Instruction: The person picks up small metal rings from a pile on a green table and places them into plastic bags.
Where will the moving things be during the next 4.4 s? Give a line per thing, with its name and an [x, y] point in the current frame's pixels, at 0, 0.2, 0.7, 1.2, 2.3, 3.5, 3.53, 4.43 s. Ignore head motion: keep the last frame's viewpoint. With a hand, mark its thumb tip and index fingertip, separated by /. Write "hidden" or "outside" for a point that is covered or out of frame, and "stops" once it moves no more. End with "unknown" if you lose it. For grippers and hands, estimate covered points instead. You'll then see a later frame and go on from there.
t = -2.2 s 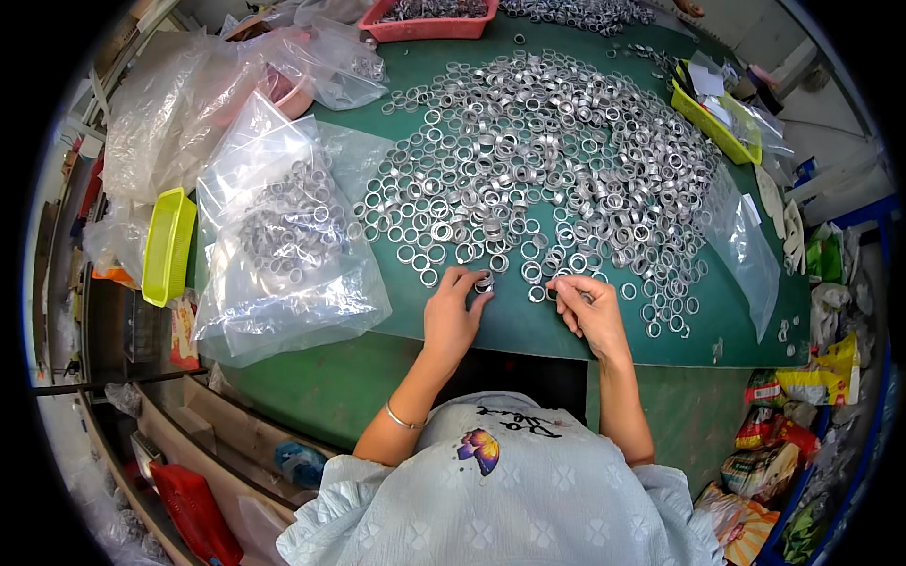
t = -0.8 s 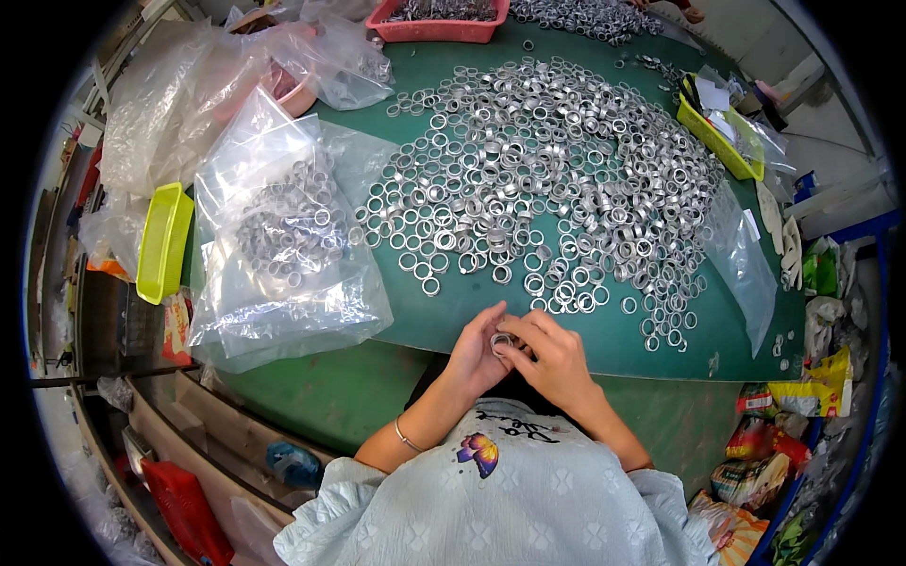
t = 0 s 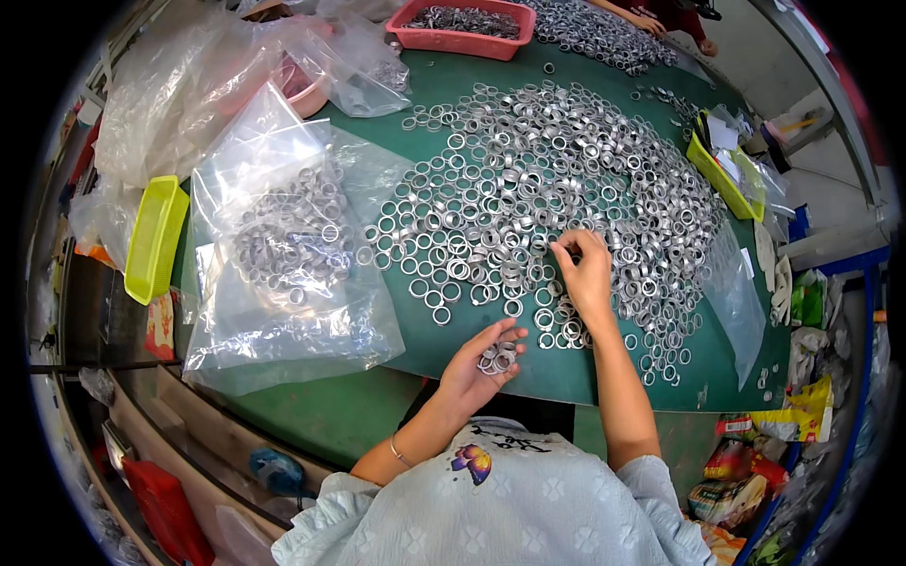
handful of metal rings: [497, 358] [495, 360] [497, 347] [492, 339] [481, 337] [459, 360] [451, 370] hidden
left hand: [493, 325]/[511, 320] [502, 334]/[516, 316] [491, 318]/[515, 312] [485, 313]/[504, 306] [468, 315]/[492, 303] [444, 345]/[461, 324] [431, 353]/[445, 331] [255, 317]/[255, 282]
right hand: [552, 249]/[562, 248] [546, 249]/[548, 237] [539, 273]/[535, 264] [516, 289]/[509, 275] [500, 278]/[502, 270] [513, 320]/[507, 296] [514, 324]/[508, 302] [558, 246]/[570, 211]

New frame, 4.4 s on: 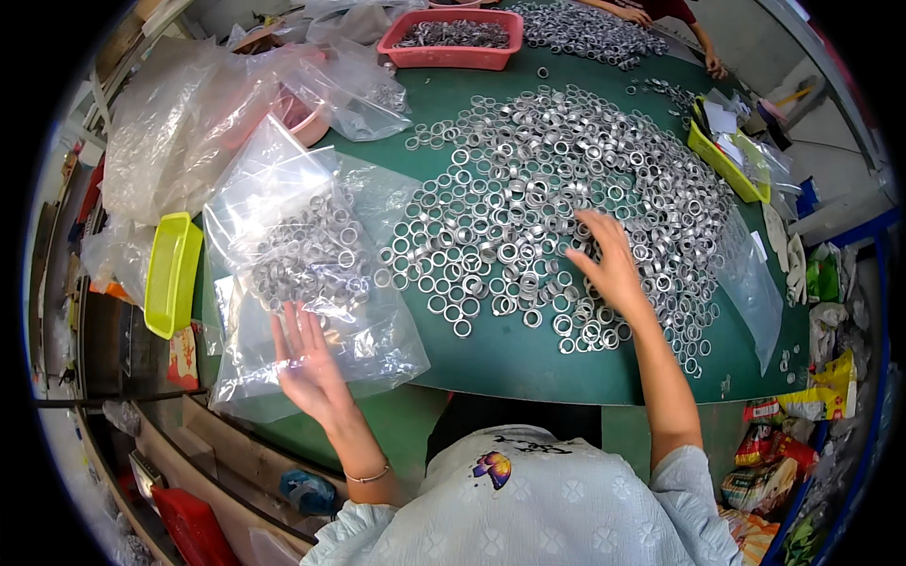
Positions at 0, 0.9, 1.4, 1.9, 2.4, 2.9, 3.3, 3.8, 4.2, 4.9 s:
handful of metal rings: hidden hidden hidden hidden hidden [481, 270] [499, 288] [518, 296] [523, 274] [512, 276]
left hand: [281, 344]/[278, 309] [537, 354]/[543, 318] [498, 333]/[502, 310] [504, 286]/[503, 258] [477, 300]/[477, 272] [489, 279]/[479, 256] [496, 295]/[501, 271] [513, 271]/[533, 266] [530, 244]/[539, 238] [507, 247]/[531, 237]
right hand: [572, 253]/[581, 218] [538, 345]/[533, 305] [560, 264]/[558, 258] [582, 274]/[567, 274] [519, 248]/[525, 240] [549, 226]/[543, 221] [550, 223]/[548, 216] [537, 224]/[534, 211] [542, 215]/[543, 198] [520, 189]/[521, 178]

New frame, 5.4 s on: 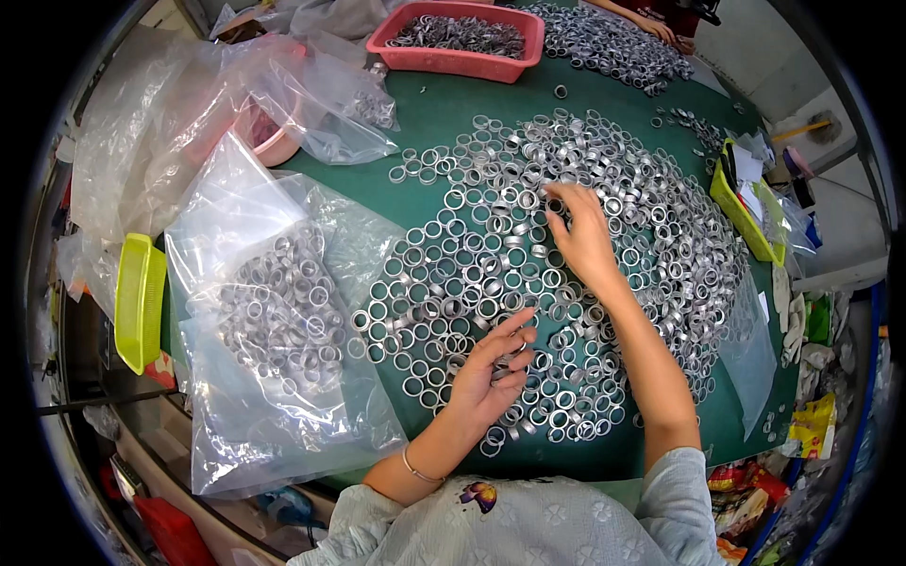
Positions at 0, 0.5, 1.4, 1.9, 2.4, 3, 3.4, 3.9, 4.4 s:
handful of metal rings: [501, 366] [500, 367] [496, 362] [496, 368] [486, 362] [528, 401] [553, 457] [570, 484] [561, 472]
silver metal ring: [553, 204] [555, 228] [518, 288] hidden hidden hidden hidden hidden hidden
left hand: [517, 338]/[528, 308] [512, 337]/[523, 308] [505, 315]/[519, 305] [505, 330]/[521, 319] [490, 321]/[511, 314] [535, 365]/[550, 362] [566, 432]/[579, 423] [587, 466]/[596, 456] [576, 444]/[587, 437]
right hand: [550, 218]/[546, 202] [567, 223]/[556, 231] [529, 277]/[532, 274] [562, 278]/[579, 235] [550, 414]/[549, 373] [568, 407]/[589, 364] [603, 445]/[609, 430] [662, 407]/[674, 394] [621, 439]/[630, 433]

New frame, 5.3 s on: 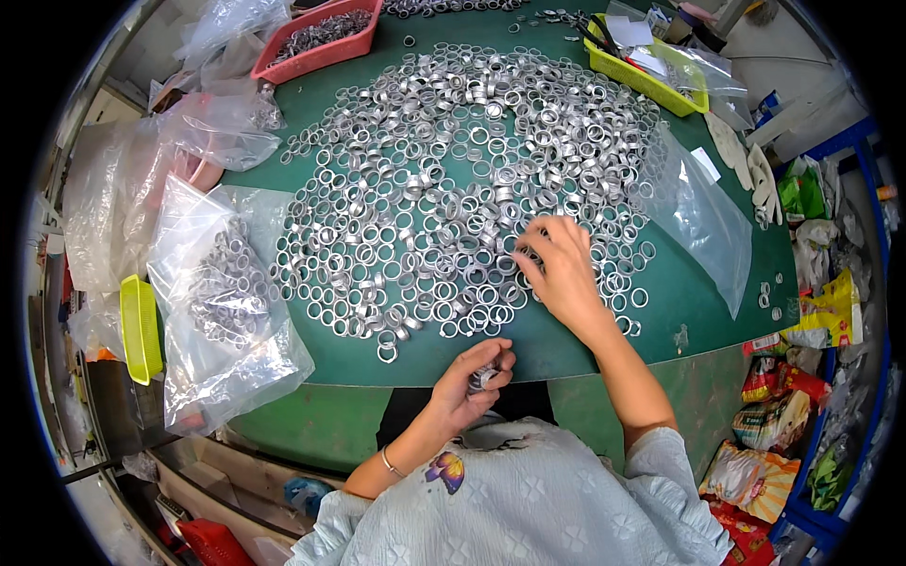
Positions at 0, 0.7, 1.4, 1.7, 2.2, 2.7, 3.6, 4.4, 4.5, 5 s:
handful of metal rings: [483, 378] [477, 363] [476, 353] [478, 358] [468, 348] [468, 360] [466, 363] stops
small bunch of metal rings: hidden hidden hidden hidden hidden hidden hidden [502, 257] [507, 266] [536, 250]
left hand: [489, 346]/[505, 342] [466, 334]/[485, 321] [463, 325]/[488, 307] [470, 335]/[487, 312] [443, 326]/[472, 306] [448, 334]/[484, 321] [447, 338]/[479, 325] stops
right hand: [515, 268]/[522, 252] [510, 243]/[497, 226] [502, 313]/[489, 301] [477, 260]/[483, 252] [499, 268]/[499, 262] [506, 268]/[507, 260] [485, 267]/[483, 258] [493, 261]/[487, 255] [498, 263]/[488, 258] [556, 228]/[530, 224]

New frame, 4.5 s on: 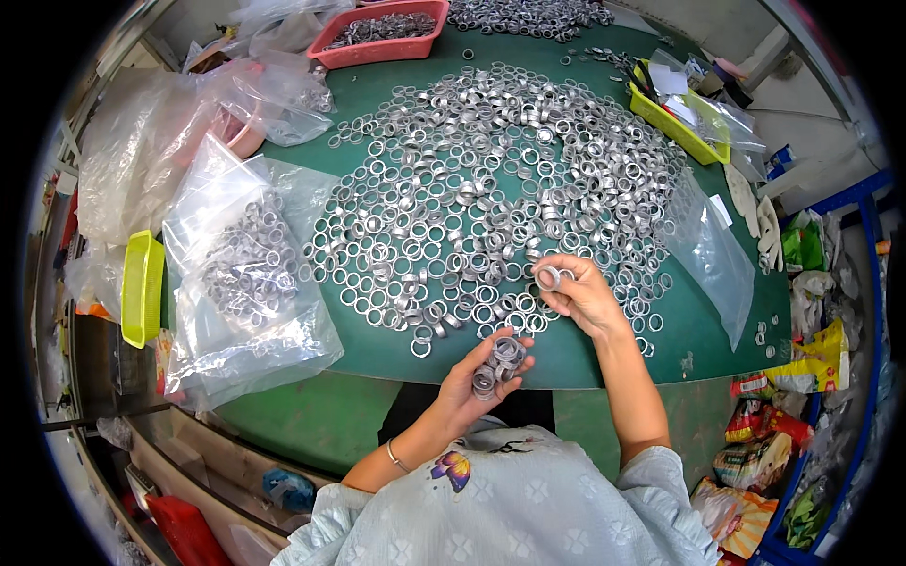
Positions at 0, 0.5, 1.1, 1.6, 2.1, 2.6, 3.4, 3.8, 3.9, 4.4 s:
handful of metal rings: [497, 365] [496, 368] [497, 366] [496, 367] [497, 383] [502, 432] [489, 415] [491, 404] [480, 406] [316, 391]
small bunch of metal rings: [549, 277] [577, 267] [572, 280] [562, 303] [534, 312] [570, 280] hidden hidden hidden hidden
left hand: [484, 339]/[510, 329] [483, 342]/[511, 331] [483, 342]/[511, 330] [483, 341]/[510, 328] [479, 351]/[514, 355] [496, 418]/[525, 425] [490, 372]/[508, 381] [479, 377]/[505, 376] [464, 382]/[489, 378] [288, 376]/[295, 364]
right hand: [543, 274]/[531, 268] [598, 249]/[575, 243] [568, 261]/[554, 277] [575, 294]/[547, 296] [513, 311]/[520, 294] [557, 275]/[562, 269] [492, 419]/[481, 408] [504, 343]/[494, 333] [480, 324]/[472, 305] [453, 338]/[442, 318]

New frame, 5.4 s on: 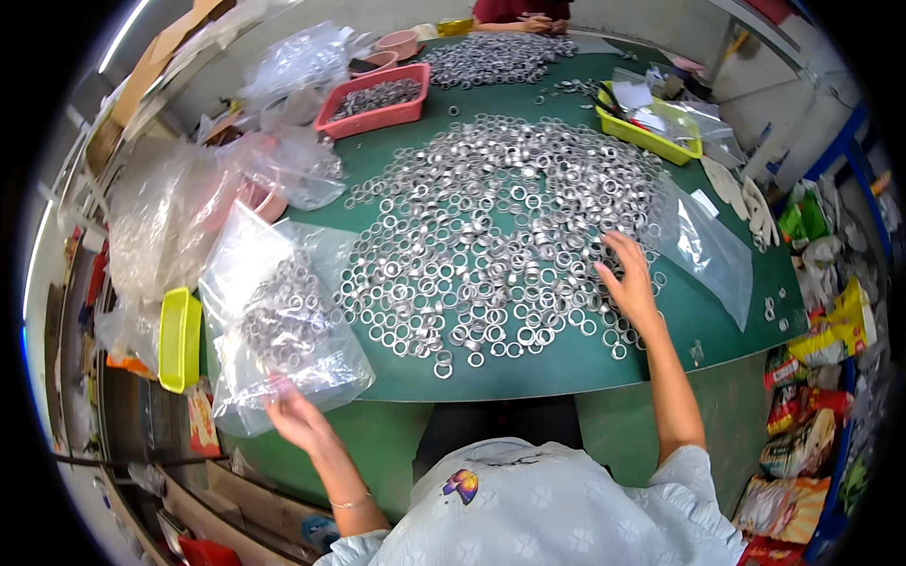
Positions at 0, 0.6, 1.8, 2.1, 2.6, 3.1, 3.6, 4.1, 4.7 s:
silver metal ring: hidden hidden hidden hidden hidden hidden [621, 268] [607, 270] [608, 281]
left hand: [271, 387]/[262, 373] [502, 371]/[498, 336] [490, 344]/[493, 326] [492, 345]/[495, 326] [495, 348]/[498, 322] [493, 352]/[491, 323] [502, 349]/[506, 326] [534, 318]/[546, 305] [517, 317]/[513, 298]
right hand: [598, 267]/[604, 241] [542, 246]/[562, 220] [511, 324]/[512, 302] [566, 250]/[576, 226] [552, 331]/[555, 279] [593, 295]/[592, 286] [630, 259]/[620, 261] [614, 274]/[615, 265] [609, 290]/[605, 279]

